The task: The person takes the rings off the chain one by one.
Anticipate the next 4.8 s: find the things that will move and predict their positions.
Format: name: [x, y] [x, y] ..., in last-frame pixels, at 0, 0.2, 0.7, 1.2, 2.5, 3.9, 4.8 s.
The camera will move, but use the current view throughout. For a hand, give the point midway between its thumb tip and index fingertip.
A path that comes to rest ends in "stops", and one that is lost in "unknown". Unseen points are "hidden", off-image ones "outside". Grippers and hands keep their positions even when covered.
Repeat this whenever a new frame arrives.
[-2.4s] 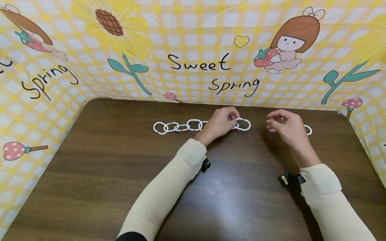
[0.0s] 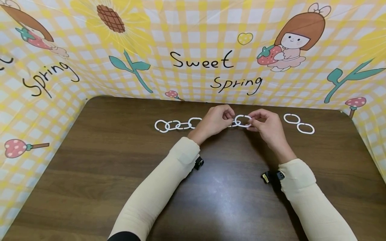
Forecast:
left hand: [226, 119] [224, 120] [222, 124] [222, 127] [223, 120] [224, 120] [227, 121]

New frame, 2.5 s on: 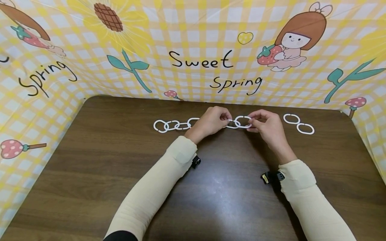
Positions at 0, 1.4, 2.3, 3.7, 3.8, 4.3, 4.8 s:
white plastic C-ring: [243, 122] [242, 125] [242, 126] [242, 126] [242, 127] [245, 127] [254, 127]
right hand: [241, 119] [238, 118] [237, 118] [237, 119] [237, 120] [240, 120] [249, 119]

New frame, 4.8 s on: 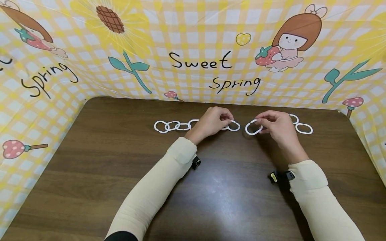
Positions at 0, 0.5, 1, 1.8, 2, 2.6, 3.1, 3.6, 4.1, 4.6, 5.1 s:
white plastic C-ring: [253, 127] [267, 127] [278, 127] [285, 127] stops
right hand: [248, 119] [263, 120] [274, 122] [283, 124] [283, 125] [283, 126] [284, 125] [284, 126] [282, 127] [283, 126] [272, 121]

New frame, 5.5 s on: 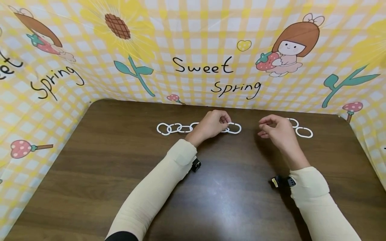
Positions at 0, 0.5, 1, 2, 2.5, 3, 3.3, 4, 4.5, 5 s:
white plastic ring chain: [193, 127] [193, 127] [192, 127] [192, 128] [192, 127] [192, 128] [191, 127] [182, 128] stops
left hand: [222, 124] [221, 123] [220, 122] [220, 122] [220, 122] [220, 122] [218, 122] [209, 127] stops
right hand: [252, 124] [240, 124] [234, 124] [229, 123] [228, 124] [228, 124] [229, 124] [230, 123] stops

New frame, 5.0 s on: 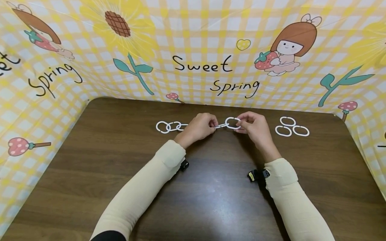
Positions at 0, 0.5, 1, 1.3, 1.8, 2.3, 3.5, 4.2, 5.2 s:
white plastic C-ring: [233, 123] [233, 123] [233, 124] [232, 125] [230, 125] [229, 125] [226, 125] stops
right hand: [231, 121] [231, 121] [229, 121] [229, 121] [227, 120] [226, 120] [222, 119] stops

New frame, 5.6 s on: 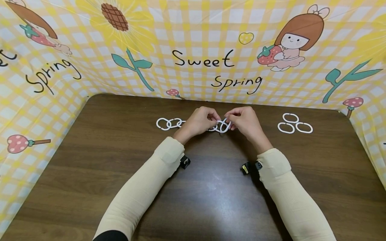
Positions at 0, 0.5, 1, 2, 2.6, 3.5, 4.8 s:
white plastic C-ring: [225, 125] [225, 126] [228, 125] [243, 120] [259, 118] [269, 120] [270, 120]
right hand: [220, 117] [220, 117] [223, 119] [240, 115] [256, 114] [267, 117] [270, 117]

